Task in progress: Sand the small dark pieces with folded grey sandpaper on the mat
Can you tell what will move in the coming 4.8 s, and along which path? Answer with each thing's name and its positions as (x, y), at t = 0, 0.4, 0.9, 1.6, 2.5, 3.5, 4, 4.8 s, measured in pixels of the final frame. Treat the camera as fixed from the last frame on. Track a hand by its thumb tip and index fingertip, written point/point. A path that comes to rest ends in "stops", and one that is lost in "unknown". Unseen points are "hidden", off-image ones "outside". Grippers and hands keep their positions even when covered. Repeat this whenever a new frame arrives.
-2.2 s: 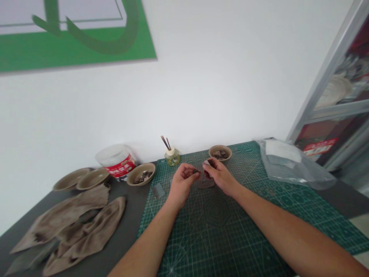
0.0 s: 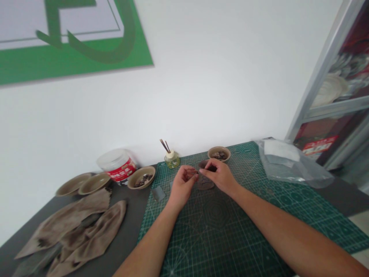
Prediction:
folded grey sandpaper: (203, 166) (201, 170) (199, 171) (201, 172) (201, 172) (200, 170) (200, 171) (200, 174)
right hand: (202, 171)/(206, 172) (200, 175)/(199, 173) (202, 174)/(199, 172) (202, 176)/(201, 175) (201, 177)/(198, 176) stops

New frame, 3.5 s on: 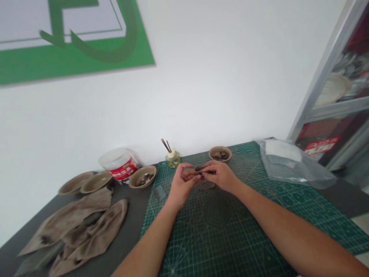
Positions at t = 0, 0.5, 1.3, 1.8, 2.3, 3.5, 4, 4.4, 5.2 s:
folded grey sandpaper: (201, 170) (200, 171) (201, 173) (206, 164) (202, 172) (199, 173) (198, 172) (204, 169) (196, 172)
left hand: (200, 178)/(192, 168) (200, 178)/(191, 168) (201, 179)/(192, 168) (197, 176)/(196, 173) (199, 177)/(196, 175) (198, 177)/(195, 178) (198, 176)/(194, 177) (197, 174)/(191, 169) (198, 175)/(196, 177)
right hand: (203, 176)/(198, 174) (202, 178)/(197, 174) (203, 178)/(198, 176) (206, 168)/(204, 167) (202, 176)/(196, 172) (201, 176)/(193, 170) (201, 177)/(192, 167) (205, 172)/(200, 164) (201, 179)/(192, 167)

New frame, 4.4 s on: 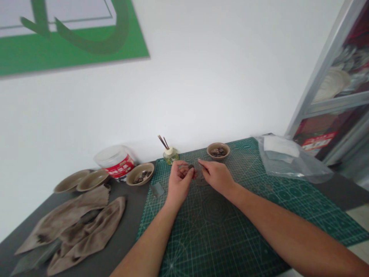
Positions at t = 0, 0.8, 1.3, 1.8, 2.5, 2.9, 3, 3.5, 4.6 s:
folded grey sandpaper: (202, 165) (194, 169) (195, 169) (201, 186) (211, 213) (211, 210) (212, 208) stops
small dark piece: (191, 167) (190, 171) (191, 169) (184, 162) (210, 208) (221, 204) (223, 201) stops
left hand: (195, 170)/(189, 166) (196, 172)/(194, 173) (194, 171)/(192, 171) (189, 166)/(186, 161) (209, 217)/(212, 212) (212, 220)/(216, 209) stops
right hand: (203, 169)/(198, 161) (199, 175)/(190, 164) (201, 173)/(193, 163) (203, 188)/(202, 176) (214, 218)/(211, 208) (220, 211)/(218, 205) (222, 207)/(219, 199) (229, 199)/(223, 195) (225, 208)/(225, 198)

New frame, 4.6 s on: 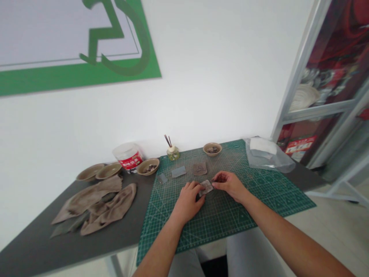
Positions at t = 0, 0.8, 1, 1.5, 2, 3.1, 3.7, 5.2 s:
small dark piece: (214, 182) (212, 181) (211, 184) (209, 191) (213, 193) (212, 192) (214, 191) (207, 189)
left hand: (204, 197)/(207, 192) (203, 195)/(206, 190) (203, 196)/(205, 192) (200, 195)/(201, 192) (197, 195)/(200, 194) stops
right hand: (214, 186)/(214, 181) (212, 185)/(212, 181) (211, 191)/(209, 183) (208, 195)/(206, 194) (209, 197)/(208, 196) (208, 195)/(207, 195) (211, 196)/(211, 197) (206, 192)/(206, 193)

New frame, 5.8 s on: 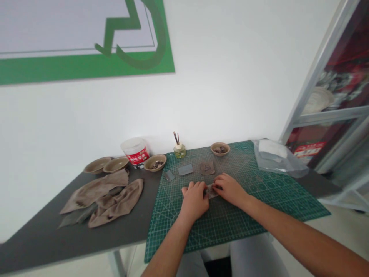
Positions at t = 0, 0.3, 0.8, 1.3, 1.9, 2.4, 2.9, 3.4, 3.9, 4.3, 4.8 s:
folded grey sandpaper: (211, 192) (211, 192) (209, 193) (211, 192) (214, 191) (215, 194) (212, 191) (225, 175) (227, 174) (217, 170) (208, 180)
small dark piece: (216, 186) (214, 187) (214, 191) (219, 190) (216, 174) (209, 187) (197, 184) (199, 184) (202, 185) (199, 181) (200, 184)
left hand: (206, 196)/(207, 193) (207, 195)/(207, 193) (207, 195)/(207, 193) (207, 196)/(207, 193) (207, 192)/(208, 188) (208, 193)/(210, 187) (200, 187)/(199, 184) (202, 189)/(202, 186) (204, 190)/(207, 186) (202, 186)/(200, 186) (205, 188)/(203, 185)
right hand: (215, 191)/(215, 193) (214, 191)/(214, 193) (213, 193)/(214, 195) (215, 191)/(216, 193) (219, 178)/(217, 174) (212, 192)/(211, 185) (212, 200)/(212, 185) (224, 181)/(224, 171) (226, 178)/(228, 177) (214, 175)/(213, 173) (206, 185)/(205, 185)

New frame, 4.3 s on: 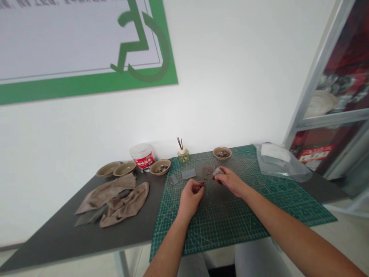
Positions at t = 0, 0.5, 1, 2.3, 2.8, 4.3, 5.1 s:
folded grey sandpaper: (218, 173) (210, 183) (211, 184) stops
right hand: (216, 178)/(214, 177) (208, 188)/(207, 188) (209, 190)/(209, 191) (210, 192)/(208, 192) (211, 193)/(211, 193) (210, 191)/(208, 191) (210, 192)/(207, 191)

